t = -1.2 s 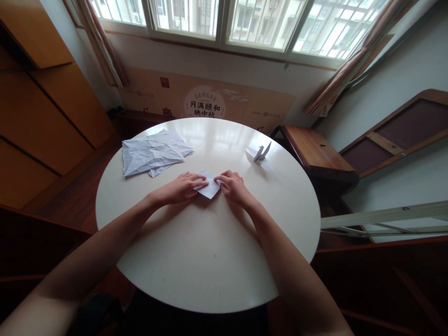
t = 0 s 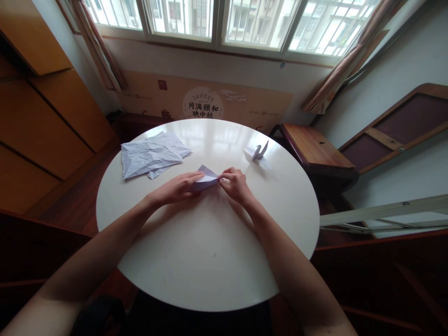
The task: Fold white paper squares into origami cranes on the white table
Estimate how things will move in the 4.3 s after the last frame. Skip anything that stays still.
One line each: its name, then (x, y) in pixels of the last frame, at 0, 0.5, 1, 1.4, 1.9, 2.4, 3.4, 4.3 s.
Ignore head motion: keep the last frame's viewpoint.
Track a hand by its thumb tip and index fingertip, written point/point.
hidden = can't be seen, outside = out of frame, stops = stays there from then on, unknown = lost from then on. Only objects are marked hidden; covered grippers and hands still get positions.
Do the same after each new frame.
partly folded white origami paper: (206, 179) (206, 181) (205, 189) (209, 186) (211, 184) (215, 185) (218, 179) (216, 180)
left hand: (197, 192)/(207, 177) (198, 185)/(195, 171) (195, 190)/(193, 169) (198, 187)/(203, 179) (200, 181)/(199, 165) (208, 190)/(215, 183) (210, 183)/(217, 180) (207, 189)/(212, 187)
right hand: (220, 179)/(216, 180) (218, 180)/(218, 174) (220, 183)/(218, 181) (224, 171)/(224, 174) (224, 175)/(221, 177) (224, 176)/(223, 177) (228, 172)/(223, 173) (226, 185)/(220, 181)

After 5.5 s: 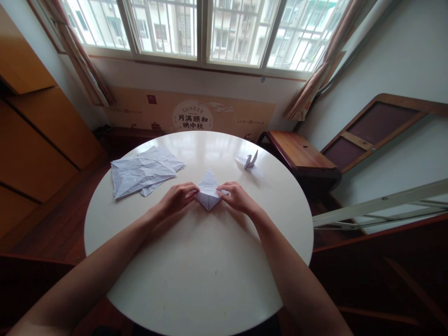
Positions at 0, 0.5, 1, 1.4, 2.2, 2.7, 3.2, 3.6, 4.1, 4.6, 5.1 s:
partly folded white origami paper: (208, 192) (202, 197) (204, 201) (205, 202) (213, 192) (207, 189) (206, 190) (205, 190) (203, 192) (204, 191) (207, 189)
left hand: (197, 194)/(200, 195) (189, 194)/(200, 191) (199, 194)/(203, 183) (200, 191)/(201, 190) (209, 219)/(212, 205) (197, 198)/(198, 199) (198, 203)/(204, 193) (196, 194)/(195, 197) (194, 191)/(203, 180) (195, 194)/(200, 189) (189, 190)/(194, 188)
right hand: (218, 193)/(215, 192) (209, 208)/(207, 198) (214, 194)/(216, 199) (211, 191)/(221, 200) (221, 183)/(224, 186) (226, 184)/(224, 176) (225, 184)/(219, 182) (218, 188)/(216, 187) (215, 193)/(211, 194) (219, 192)/(214, 192) (226, 186)/(225, 187)

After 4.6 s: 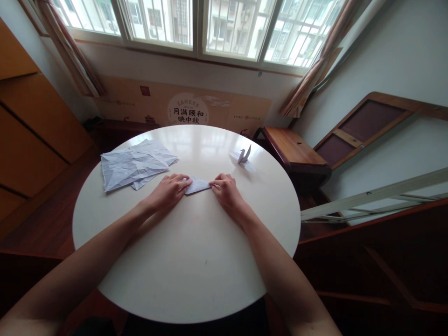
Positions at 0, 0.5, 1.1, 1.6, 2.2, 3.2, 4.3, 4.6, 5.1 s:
partly folded white origami paper: (197, 185) (200, 183) (201, 184) (198, 184) (197, 194) (197, 195) (196, 186) stops
left hand: (188, 187)/(194, 183) (182, 183)/(187, 182) (181, 185)/(184, 184) (183, 183)/(188, 179) (192, 193)/(199, 189) (192, 197)/(199, 189) (190, 193)/(196, 189) (194, 198)/(197, 194) (193, 193)/(195, 193)
right hand: (212, 186)/(207, 186) (220, 180)/(219, 181) (223, 180)/(221, 181) (217, 183)/(213, 183) (204, 192)/(202, 185) (203, 194)/(200, 185) (199, 198)/(200, 196) (199, 198)/(198, 194) (201, 193)/(199, 194)

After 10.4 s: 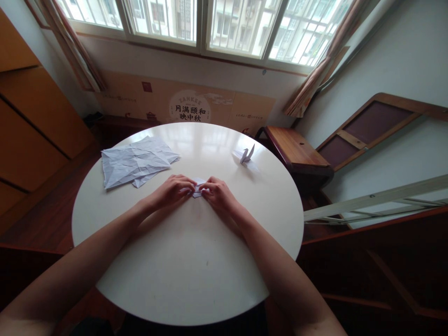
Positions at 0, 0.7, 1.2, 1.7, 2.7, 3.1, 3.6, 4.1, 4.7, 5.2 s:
left hand: (193, 192)/(196, 193) (193, 193)/(198, 192) (193, 193)/(197, 191) (192, 193)/(197, 191) (199, 198)/(198, 192) (196, 190)/(194, 196) (200, 205)/(202, 201) (197, 192)/(197, 192) (197, 188)/(199, 186) (191, 190)/(203, 193)
right hand: (202, 192)/(197, 192) (200, 195)/(197, 191) (204, 193)/(196, 189) (199, 199)/(196, 189) (207, 185)/(202, 186) (206, 185)/(203, 186) (207, 184)/(206, 183) (199, 196)/(198, 191) stops

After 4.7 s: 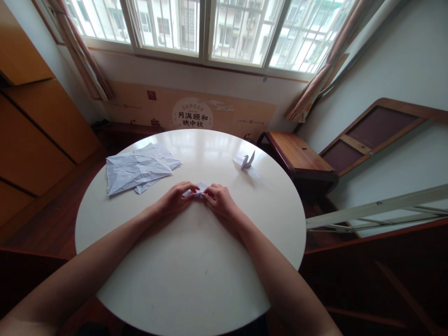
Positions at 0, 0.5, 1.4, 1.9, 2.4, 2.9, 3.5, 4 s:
left hand: (198, 195)/(200, 193) (192, 197)/(203, 199) (196, 201)/(203, 201) (196, 202)/(203, 202) (196, 203)/(206, 201) (194, 197)/(197, 195) (197, 205)/(199, 199) (196, 198)/(200, 194)
right hand: (203, 195)/(203, 197) (204, 195)/(200, 196) (206, 196)/(203, 195) (205, 198)/(203, 194) (204, 196)/(199, 193) (199, 201)/(191, 196) (198, 204)/(196, 201) (202, 197)/(197, 194)

